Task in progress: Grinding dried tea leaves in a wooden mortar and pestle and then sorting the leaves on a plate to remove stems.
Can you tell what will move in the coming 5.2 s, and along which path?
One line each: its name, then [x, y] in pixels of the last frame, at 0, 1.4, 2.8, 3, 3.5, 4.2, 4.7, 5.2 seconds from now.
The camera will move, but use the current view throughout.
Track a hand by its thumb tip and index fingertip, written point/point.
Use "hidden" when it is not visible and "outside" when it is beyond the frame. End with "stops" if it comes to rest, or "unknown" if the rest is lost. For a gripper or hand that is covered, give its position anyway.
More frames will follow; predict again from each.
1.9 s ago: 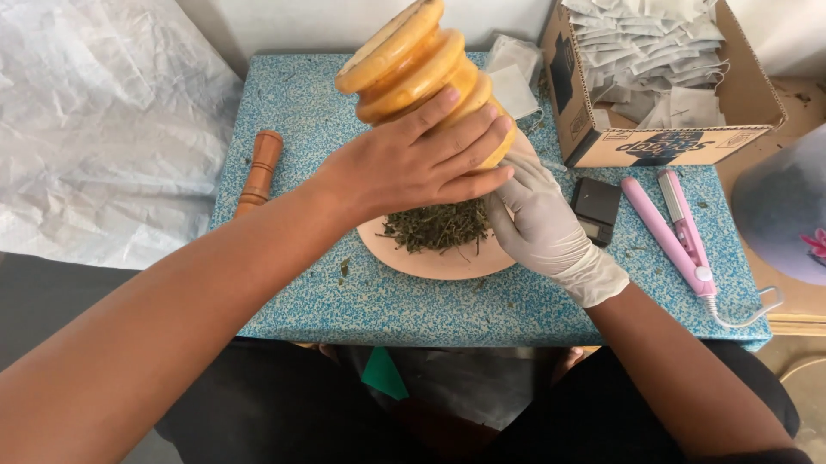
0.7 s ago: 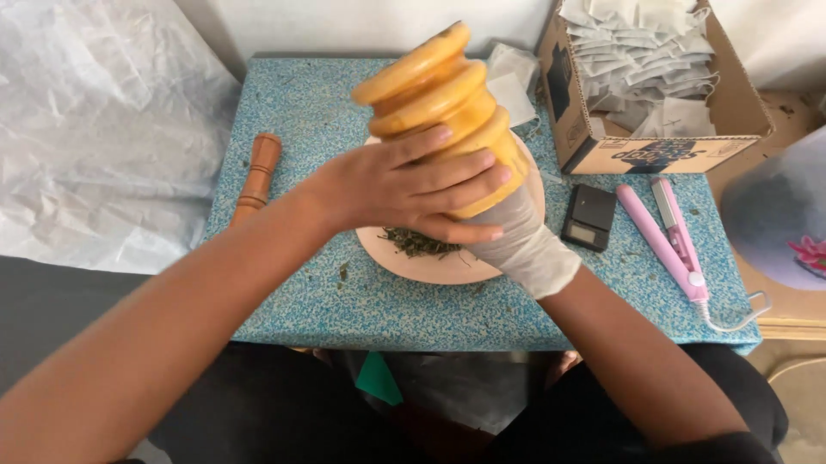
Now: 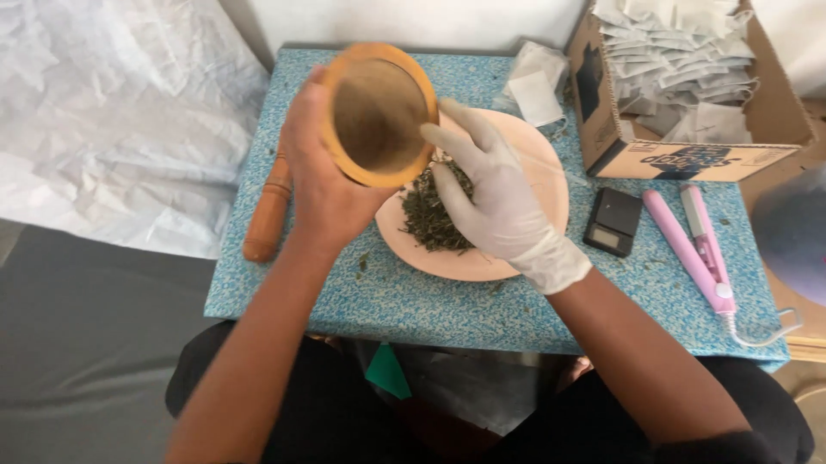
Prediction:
wooden mortar: [372, 119] [281, 133] stops
left hand: [426, 158]/[318, 88] [336, 186]/[183, 108] [448, 184]/[454, 140] [441, 182]/[450, 144] [423, 160]/[437, 128] [431, 135]/[437, 132] [416, 127]/[416, 138] [423, 138]/[426, 152]
right hand: [442, 167]/[424, 128] [349, 170]/[350, 93] [514, 171]/[503, 139] [527, 179]/[514, 161] [470, 153]/[456, 148] [498, 127]/[485, 105] [468, 145]/[440, 150] [461, 158]/[433, 164]

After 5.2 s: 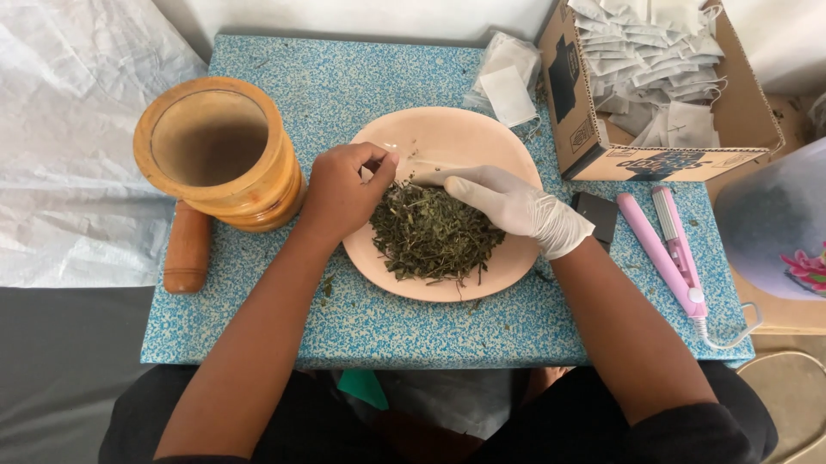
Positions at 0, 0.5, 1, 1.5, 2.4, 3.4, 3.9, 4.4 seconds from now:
small thin tea stem: hidden hidden hidden hidden [427, 185] [437, 170] [449, 137] [433, 151]
left hand: [391, 147]/[394, 161] [390, 164]/[393, 175] [403, 188]/[419, 183] [413, 196]/[429, 184] [423, 189]/[431, 166] [421, 198]/[425, 184] [424, 199]/[425, 190] [419, 199]/[427, 181]
right hand: [436, 174]/[403, 176] [460, 188]/[441, 169] [440, 208]/[428, 182] [438, 197]/[427, 178] [436, 187]/[424, 180] [449, 159]/[440, 155] [467, 143]/[456, 137] [469, 155]/[448, 147]

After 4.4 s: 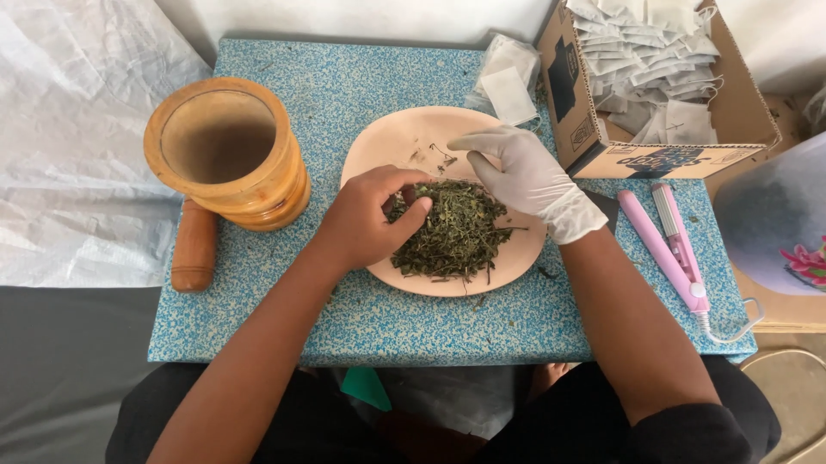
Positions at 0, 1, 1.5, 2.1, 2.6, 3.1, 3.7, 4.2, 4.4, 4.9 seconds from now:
short brown tea stem: hidden hidden hidden hidden hidden hidden [452, 173] [463, 162] [458, 161] [451, 146]
left hand: [423, 197]/[431, 180] [414, 204]/[420, 193] [419, 199]/[424, 186] [434, 237]/[427, 174] [422, 242]/[431, 187] [414, 261]/[428, 205] [449, 227]/[435, 178] [451, 230]/[440, 194] [449, 229]/[438, 193] [463, 205]/[446, 174]
right hand: [471, 155]/[451, 147] [442, 189]/[434, 176] [449, 210]/[441, 196] [459, 202]/[448, 185] [466, 202]/[448, 199] [449, 215]/[440, 194] [459, 178]/[450, 170] [468, 156]/[465, 146] [465, 161]/[463, 147] [450, 149]/[452, 142]

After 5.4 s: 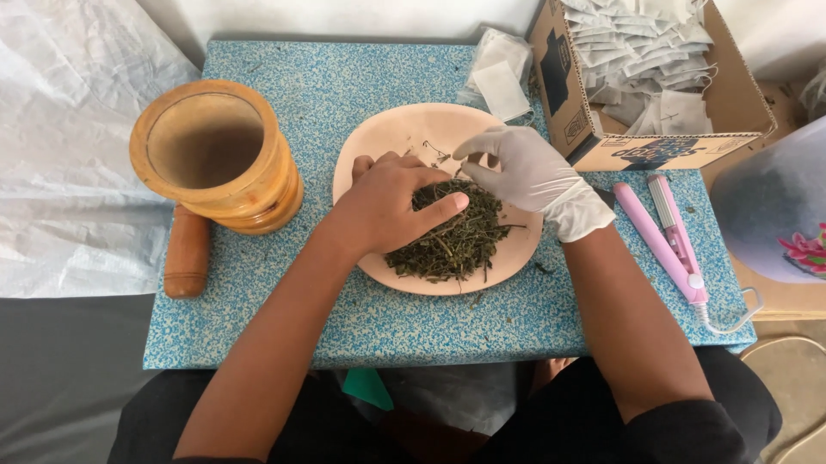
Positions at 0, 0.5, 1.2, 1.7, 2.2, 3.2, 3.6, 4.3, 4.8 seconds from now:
short dark tea stem: hidden [465, 183] [465, 178] [441, 137] stops
left hand: [463, 199]/[449, 179] [454, 191]/[434, 177] [459, 204]/[437, 185] [411, 160]/[421, 164] [390, 170]/[392, 158] [393, 151]/[389, 116] [396, 170]/[395, 135] [401, 188]/[417, 174] [430, 209]/[435, 197]
right hand: [467, 164]/[454, 158] [473, 185]/[467, 185] [474, 181]/[466, 177] [447, 142]/[443, 137] [455, 182]/[452, 176] [427, 176]/[412, 167] [446, 163]/[423, 162] [457, 219]/[446, 196] [453, 220]/[441, 206]

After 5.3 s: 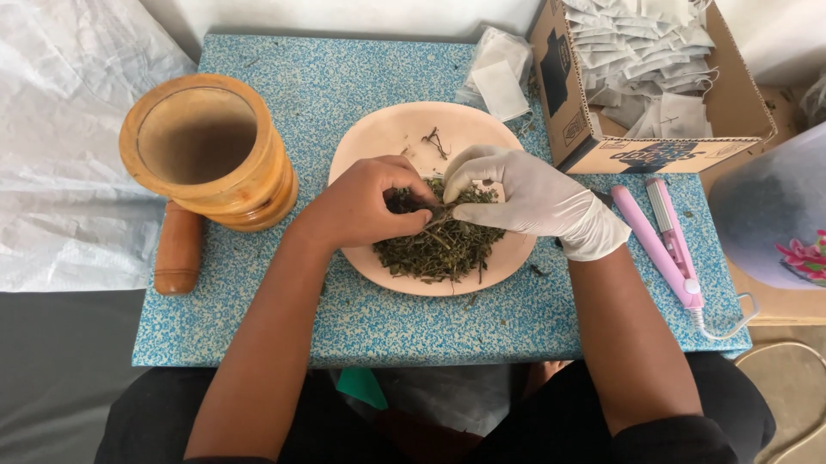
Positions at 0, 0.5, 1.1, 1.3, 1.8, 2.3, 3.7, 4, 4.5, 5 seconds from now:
branched brown twig: [443, 211] [450, 209] [451, 209] [451, 209] [457, 184] [499, 118] [434, 131] stops
left hand: [428, 210]/[437, 202] [425, 215]/[434, 204] [424, 216]/[434, 208] [425, 213]/[436, 207] [424, 216]/[432, 213] [422, 220]/[431, 213] [400, 140]/[395, 130] [397, 153]/[399, 147] [391, 155]/[399, 149] [417, 195]/[425, 184]
right hand: [450, 217]/[443, 204] [466, 211]/[460, 197] [476, 181]/[480, 170] [468, 214]/[462, 182] [459, 177]/[460, 167] [497, 119]/[510, 120] [451, 134]/[462, 120] [449, 138]/[450, 126] [450, 140]/[458, 135] [454, 153]/[443, 147]

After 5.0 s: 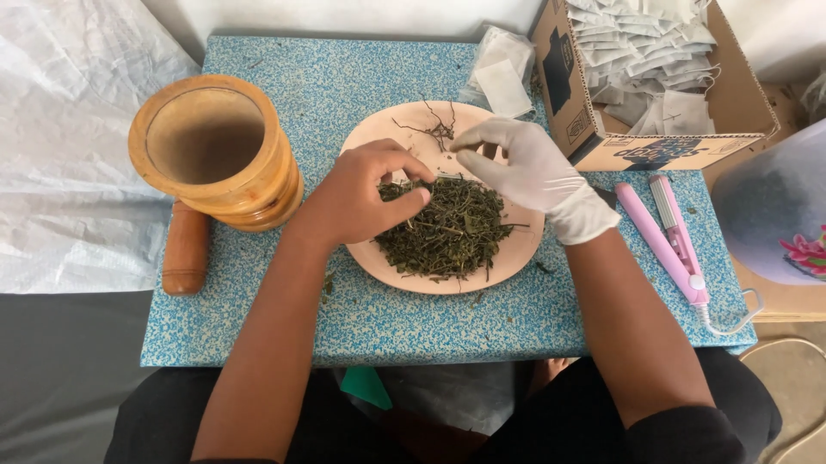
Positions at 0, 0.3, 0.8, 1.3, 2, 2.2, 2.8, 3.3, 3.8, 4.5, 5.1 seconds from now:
long pale green tea stem: hidden hidden hidden [452, 211] [476, 181] [473, 170] [448, 183] [450, 174] [450, 174] [460, 166] [454, 151]
left hand: [424, 193]/[431, 182] [426, 259]/[422, 200] [430, 233]/[427, 200] [434, 228]/[427, 198] [441, 232]/[432, 201] [441, 239]/[433, 198] [433, 192]/[439, 186] [431, 190]/[437, 181] [431, 183]/[440, 179] [438, 171]/[449, 163] [432, 165]/[443, 152]
right hand: [460, 152]/[448, 146] [457, 223]/[446, 189] [453, 235]/[442, 207] [463, 221]/[450, 198] [497, 178]/[489, 140] [498, 170]/[493, 134] [458, 189]/[454, 160] [456, 181]/[454, 152] [455, 183]/[457, 161] [470, 180]/[476, 161] [464, 156]/[473, 146]

